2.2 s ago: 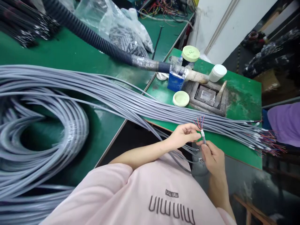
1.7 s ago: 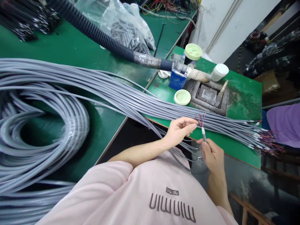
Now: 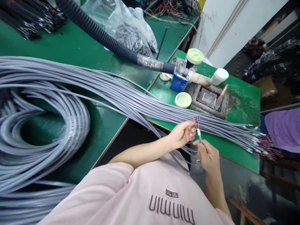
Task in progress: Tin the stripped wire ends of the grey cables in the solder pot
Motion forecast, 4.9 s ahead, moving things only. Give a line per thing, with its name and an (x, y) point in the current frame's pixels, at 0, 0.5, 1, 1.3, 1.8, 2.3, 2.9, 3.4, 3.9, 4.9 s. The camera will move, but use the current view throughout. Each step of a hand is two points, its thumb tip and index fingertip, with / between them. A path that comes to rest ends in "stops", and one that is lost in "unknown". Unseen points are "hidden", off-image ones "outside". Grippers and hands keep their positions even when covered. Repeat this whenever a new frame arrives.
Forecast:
grey cable with stripped wire ends: (200, 139) (198, 139) (198, 139) (198, 139) (202, 150) (201, 151) (208, 139) (209, 142) (223, 139) (223, 139)
left hand: (195, 124)/(194, 128) (196, 130)/(195, 127) (195, 128)/(193, 128) (195, 124)/(193, 127) (204, 132)/(200, 132) (200, 126)/(197, 126) (181, 119)/(182, 119) stops
right hand: (199, 145)/(193, 144) (197, 145)/(191, 144) (197, 144)/(191, 144) (197, 143)/(191, 144) (196, 136)/(199, 125) (201, 127)/(199, 131) (190, 94)/(194, 101) (185, 98)/(187, 100) (211, 93)/(213, 97) (213, 96)/(216, 97)

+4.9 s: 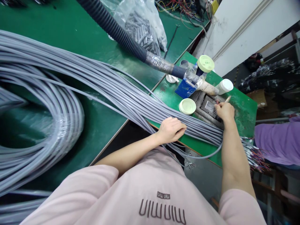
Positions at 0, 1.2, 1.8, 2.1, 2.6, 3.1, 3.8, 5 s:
grey cable with stripped wire ends: (219, 149) (221, 149) (203, 149) (203, 147) (202, 144) (200, 155) (195, 145) (197, 149)
left hand: (185, 130)/(185, 129) (185, 129)/(185, 129) (203, 137)/(201, 126) (202, 128)/(198, 127) (203, 137)/(205, 130) (204, 145)/(204, 142) (195, 129)/(197, 129) (199, 140)/(201, 139)
right hand: (215, 105)/(217, 107) (218, 105)/(219, 110) (202, 126)/(201, 135) (203, 136)/(198, 129) (205, 139)/(205, 127) (207, 135)/(208, 134) (203, 143)/(203, 138) (201, 123)/(206, 122)

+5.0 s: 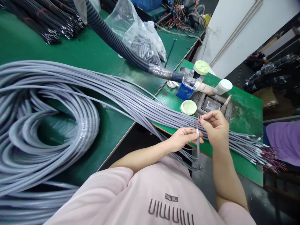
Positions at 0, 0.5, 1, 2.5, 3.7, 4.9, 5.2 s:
grey cable with stripped wire ends: (198, 145) (194, 139) (231, 121) (246, 106) (226, 142) (213, 154) (212, 155)
left hand: (199, 135)/(202, 136) (190, 120)/(194, 121) (183, 122)/(185, 118) (182, 125)/(185, 121) (199, 131)/(202, 127) (207, 137)/(206, 138) (206, 137)/(204, 139)
right hand: (200, 120)/(205, 119) (194, 137)/(190, 131) (211, 104)/(207, 101) (230, 96)/(228, 98) (215, 139)/(214, 133) (210, 150)/(209, 143) (209, 149)/(207, 143)

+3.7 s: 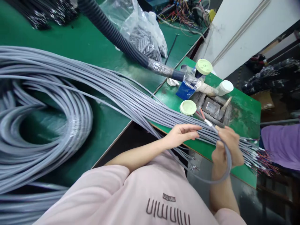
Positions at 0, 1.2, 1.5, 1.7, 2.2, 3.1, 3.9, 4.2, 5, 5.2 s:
grey cable with stripped wire ends: (226, 148) (211, 157) (210, 158) (210, 159) (208, 163) (211, 151) hidden hidden hidden hidden
grey cable with stripped wire ends: hidden hidden hidden hidden hidden (196, 162) (208, 161) (205, 159) (197, 159) (197, 158)
left hand: (198, 134)/(202, 129) (206, 140)/(205, 141) (205, 140)/(202, 142) (205, 139)/(200, 143) (202, 137)/(198, 146) (207, 152)/(204, 149) (219, 156)/(215, 155) (214, 154)/(211, 152) (203, 144)/(201, 141) (202, 141)/(202, 137)
right hand: (214, 143)/(214, 137) (208, 152)/(207, 146) (207, 151)/(205, 146) (206, 151)/(204, 146) (202, 159)/(201, 153) (205, 165)/(199, 157) (207, 166)/(198, 161) (204, 160)/(196, 160) (195, 149)/(190, 152) (194, 148)/(189, 152)

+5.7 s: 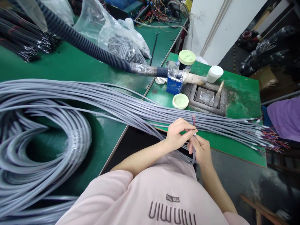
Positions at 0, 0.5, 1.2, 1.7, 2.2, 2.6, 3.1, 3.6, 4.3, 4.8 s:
grey cable with stripped wire ends: (194, 151) (195, 148) (197, 132) (201, 123) (206, 118) (220, 119) (218, 119) (218, 119) (203, 137) (196, 142)
left hand: (197, 131)/(196, 130) (198, 133)/(195, 133) (192, 124)/(188, 126) (185, 127)/(185, 126) (185, 127)/(184, 126) (185, 124)/(184, 125) (185, 125)/(184, 125) (185, 125)/(184, 125) (191, 123)/(190, 118) (195, 123)/(194, 122)
right hand: (191, 137)/(190, 148) (199, 131)/(194, 129) (193, 111)/(193, 114) (185, 98)/(185, 101) (193, 95)/(193, 98) (214, 94)/(215, 96) (213, 96)/(213, 96) (212, 96)/(213, 97) (202, 117)/(203, 123) (197, 129)/(197, 120)

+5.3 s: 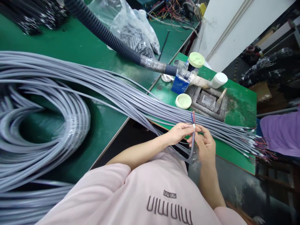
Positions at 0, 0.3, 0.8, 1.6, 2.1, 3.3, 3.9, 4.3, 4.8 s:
grey cable with stripped wire ends: (193, 141) (188, 152) (184, 151) (184, 148) (187, 143) (212, 101) (236, 101) (238, 104) (234, 103)
left hand: (195, 129)/(200, 132) (194, 142)/(197, 147) (190, 143)/(191, 146) (187, 137)/(190, 142) (189, 129)/(194, 130) (176, 114)/(177, 113) (174, 103)/(175, 97) (173, 104)/(177, 101) (173, 106)/(176, 101)
right hand: (196, 135)/(197, 126) (196, 133)/(193, 131) (204, 125)/(201, 128) (224, 180)/(220, 187) (201, 150)/(197, 146) (194, 91)/(191, 91) (221, 92)/(216, 90) (228, 94)/(224, 93) (225, 94)/(223, 94)

